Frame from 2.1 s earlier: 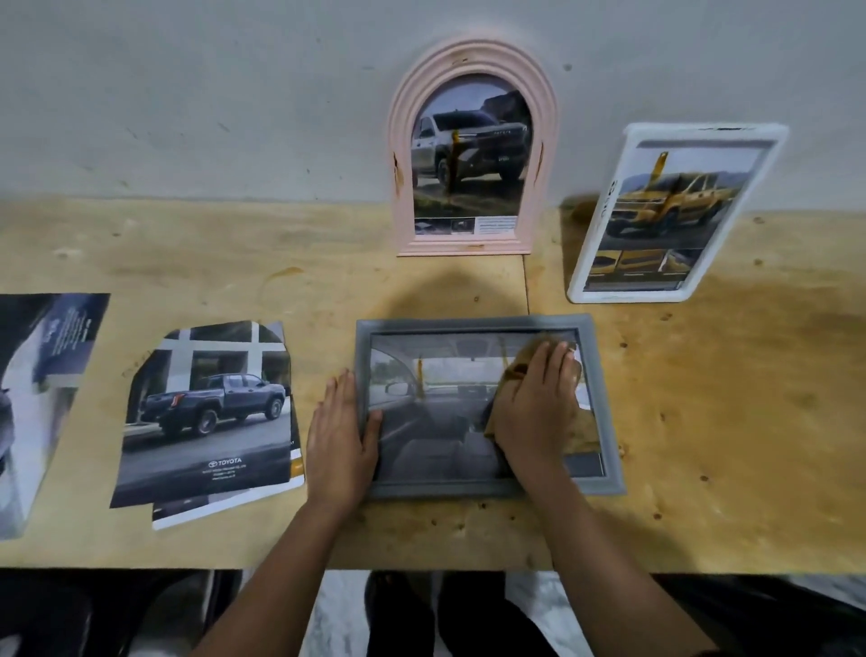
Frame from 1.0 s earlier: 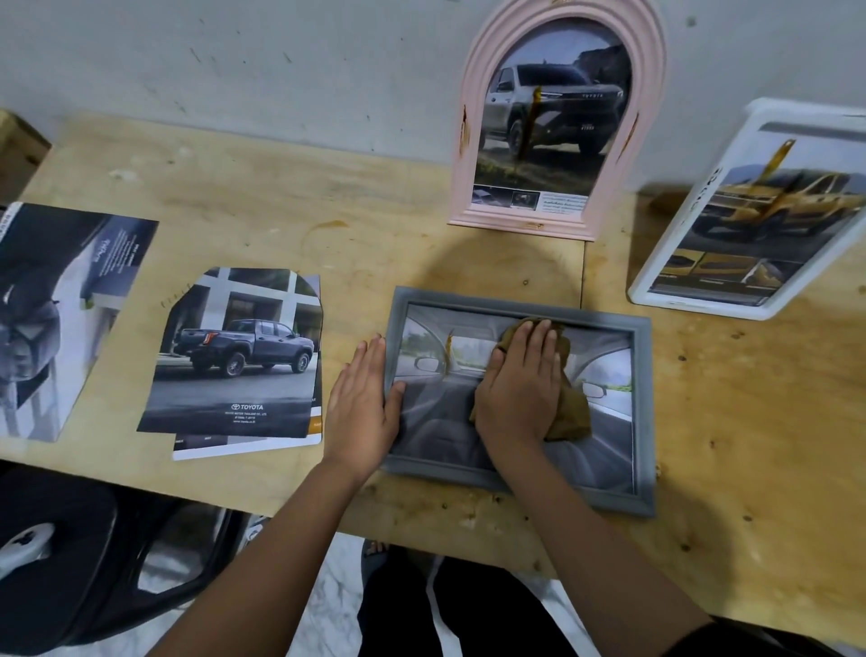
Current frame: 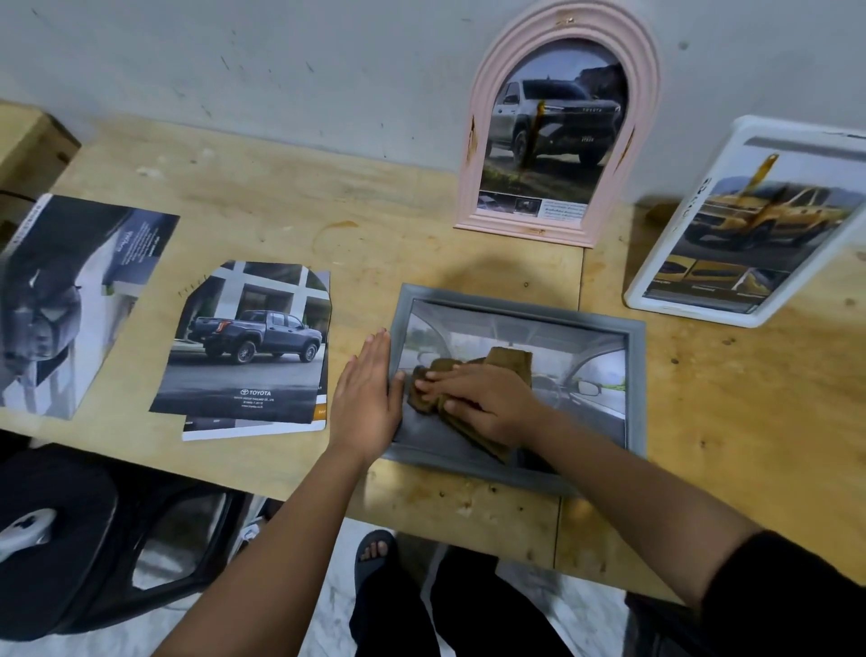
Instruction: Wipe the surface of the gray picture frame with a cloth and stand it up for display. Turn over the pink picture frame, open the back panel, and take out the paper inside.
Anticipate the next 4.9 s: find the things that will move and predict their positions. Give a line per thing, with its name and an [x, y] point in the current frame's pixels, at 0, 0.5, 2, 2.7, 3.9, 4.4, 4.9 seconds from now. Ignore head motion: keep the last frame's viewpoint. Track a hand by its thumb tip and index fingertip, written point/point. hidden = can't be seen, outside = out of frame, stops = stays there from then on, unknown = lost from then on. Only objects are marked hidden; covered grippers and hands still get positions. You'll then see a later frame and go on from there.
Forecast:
gray rectangular picture frame: [517, 387] [511, 393] [393, 293] [301, 102] stops
brown cloth: [480, 393] [584, 445] [726, 459] stops
pink arched picture frame: [552, 129] [552, 129] [552, 129] [552, 129] [552, 142] [514, 289] [461, 393]
brown arched back panel: hidden hidden hidden hidden hidden [517, 277] [456, 390]
left hand: [398, 366]/[383, 330] [397, 372]/[385, 332] [251, 300]/[249, 281] [196, 131]/[205, 101] [481, 63]/[487, 69] [450, 171]/[471, 183] [424, 301]/[433, 297]
right hand: [443, 399]/[421, 382] [564, 424]/[566, 445] [504, 316]/[517, 290] [411, 122]/[422, 110] [593, 221]/[590, 217] [590, 385]/[589, 368] [491, 479]/[500, 486]

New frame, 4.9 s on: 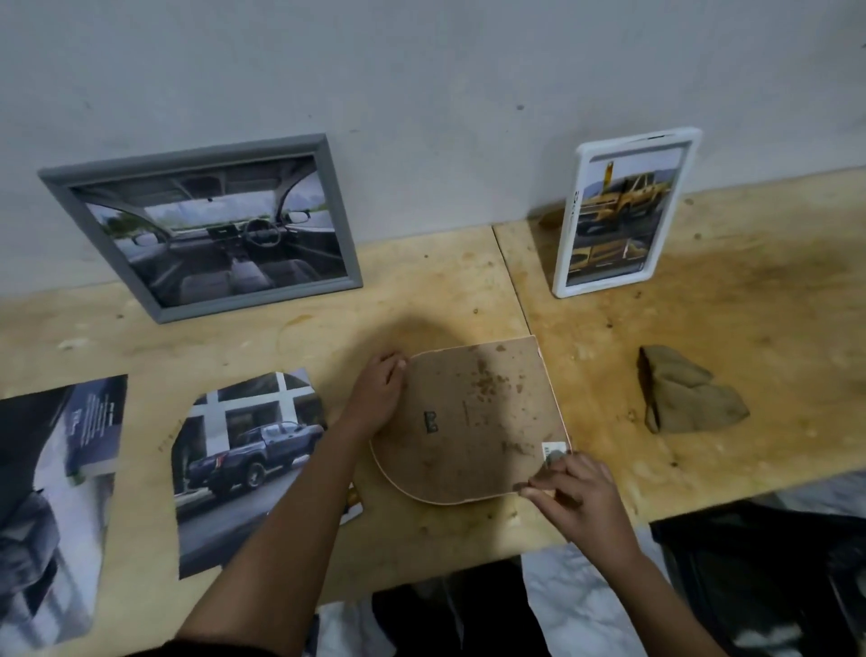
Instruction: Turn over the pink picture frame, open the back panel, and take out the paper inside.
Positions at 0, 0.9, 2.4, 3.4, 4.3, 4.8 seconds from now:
brown arched back panel: [470, 421] [484, 427] [680, 405] [750, 376] stops
arched paper with silver truck and dashboard print: hidden hidden [476, 426] [474, 428] [403, 381] [50, 508]
left hand: [403, 359]/[406, 352] [429, 487]/[377, 462] [423, 492]/[381, 463] [427, 494]/[380, 459] [410, 476]/[413, 450] [16, 632]/[7, 612]
right hand: [527, 481]/[533, 485] [389, 446]/[371, 429] [726, 488]/[724, 465] [477, 454]/[484, 358] [437, 420]/[438, 361] [138, 554]/[144, 498]

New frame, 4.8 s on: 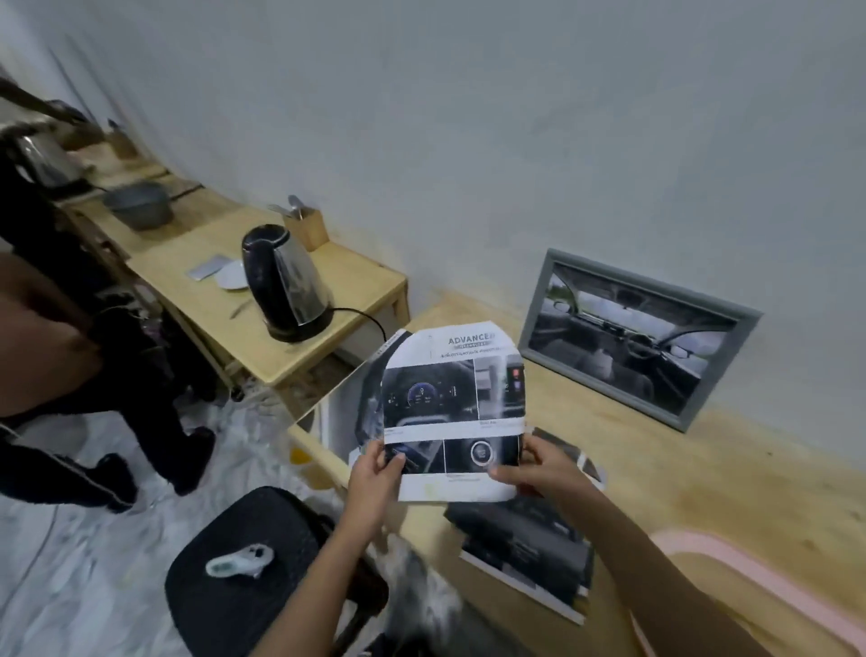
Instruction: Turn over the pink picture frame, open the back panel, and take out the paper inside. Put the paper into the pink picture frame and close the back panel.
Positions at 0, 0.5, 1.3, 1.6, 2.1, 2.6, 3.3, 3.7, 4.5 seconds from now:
pink arched picture frame: [737, 603] [737, 603] [737, 603] [737, 603] [737, 603] [739, 645] [746, 646] stops
arched paper with silver truck and dashboard print: [453, 413] [384, 402] stops
arched paper with dark blue Toyota pickup: [534, 522] [534, 522] [528, 495] [517, 489] [716, 489] outside [756, 655] stops
left hand: [400, 459]/[406, 446] [335, 399]/[338, 398] [481, 477]/[471, 449] [484, 459]/[481, 454] [631, 464]/[632, 468] [667, 559]/[671, 573] outside/[728, 618] outside outside
right hand: [487, 478]/[493, 449] [395, 456]/[404, 438] [554, 524]/[590, 525] [552, 519]/[567, 510] [827, 554]/[856, 556] outside outside outside outside

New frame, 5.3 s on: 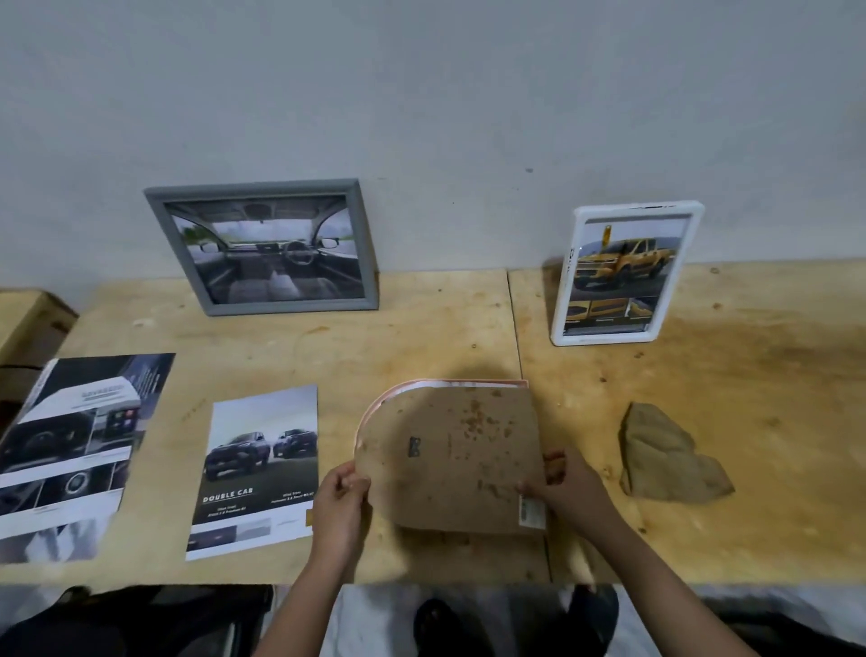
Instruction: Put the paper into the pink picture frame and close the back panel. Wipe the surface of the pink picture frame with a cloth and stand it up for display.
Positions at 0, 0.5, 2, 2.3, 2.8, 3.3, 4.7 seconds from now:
brown cloth: [667, 461] [667, 461] [667, 461] [667, 461] [667, 461] [667, 461] [632, 410]
pink arched picture frame: [444, 450] [444, 450] [444, 450] [444, 450] [449, 450] [463, 406] [501, 462]
brown arched back panel: [451, 458] [449, 450] [446, 447] [446, 447] [448, 451] [463, 410] hidden
left hand: [364, 479]/[367, 468] [369, 483]/[359, 462] [414, 498]/[408, 412] [418, 500]/[411, 412] [371, 467]/[364, 433] [356, 426]/[352, 409] [420, 499]/[406, 475]
right hand: [514, 481]/[540, 457] [523, 476]/[534, 454] [481, 472]/[458, 399] [488, 474]/[455, 399] [505, 468]/[522, 451] [556, 420]/[560, 397] [630, 410]/[627, 395]

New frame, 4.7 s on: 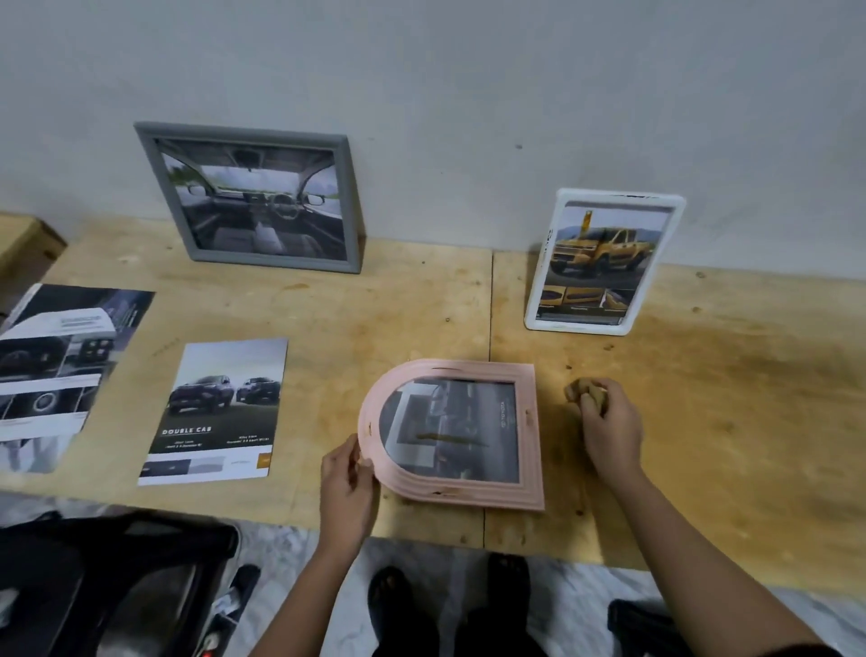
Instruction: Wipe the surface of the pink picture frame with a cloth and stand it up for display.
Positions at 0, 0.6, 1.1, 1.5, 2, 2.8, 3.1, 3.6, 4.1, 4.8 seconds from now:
brown cloth: [587, 397] [504, 402] [469, 403] [422, 400] [387, 440] [425, 446] [491, 455] [511, 482] [442, 460] [436, 470]
pink arched picture frame: [453, 432] [449, 434] [452, 432] [453, 431] [451, 432] [454, 433] [449, 430] [447, 416] [446, 412] [451, 409]
arched paper with dark blue Toyota pickup: [451, 431] [435, 432] [436, 430] [452, 429] [451, 424] [450, 430] [445, 427] [446, 415] [443, 410] [449, 406]
left hand: [367, 456]/[359, 432] [368, 456]/[359, 422] [369, 456]/[361, 423] [370, 458]/[363, 430] [366, 455]/[362, 443] [362, 411]/[360, 405] [361, 414]/[361, 408] [364, 436]/[360, 441] [360, 434]/[348, 446] [364, 430]/[358, 429]
right hand: [585, 396]/[586, 382] [485, 375]/[492, 366] [443, 379]/[447, 360] [386, 406]/[386, 388] [382, 455]/[368, 450] [391, 481]/[380, 476] [468, 503]/[441, 500] [515, 473]/[480, 455] [396, 500]/[392, 489] [380, 467]/[384, 454]

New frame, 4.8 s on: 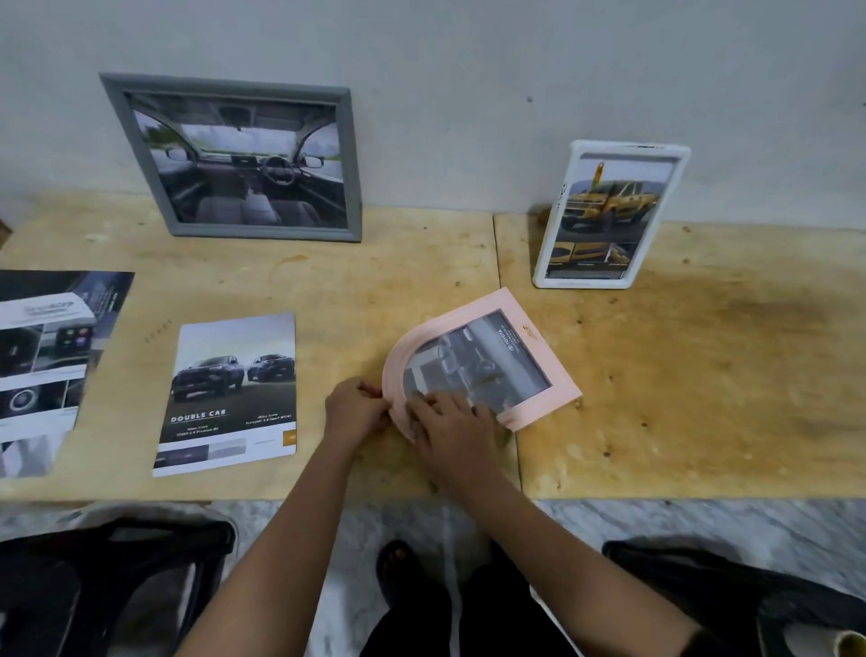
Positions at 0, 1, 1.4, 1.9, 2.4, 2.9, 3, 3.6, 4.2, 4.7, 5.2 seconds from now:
brown cloth: [474, 427] [514, 422] [593, 385] [571, 369] [558, 349] [521, 306] [489, 310] [444, 351] [471, 328] [521, 267] [568, 406]
left hand: [391, 397]/[385, 397] [387, 397]/[380, 382] [388, 402]/[381, 380] [394, 383]/[374, 366] stops
right hand: [418, 429]/[418, 417] [510, 455]/[482, 438] [598, 389]/[579, 368] [542, 391]/[540, 375] [533, 367]/[525, 346] [495, 321]/[482, 301] [461, 331]/[446, 315] [444, 324]/[421, 320] [448, 332]/[426, 323] [525, 259]/[504, 259] [567, 385]/[540, 377]

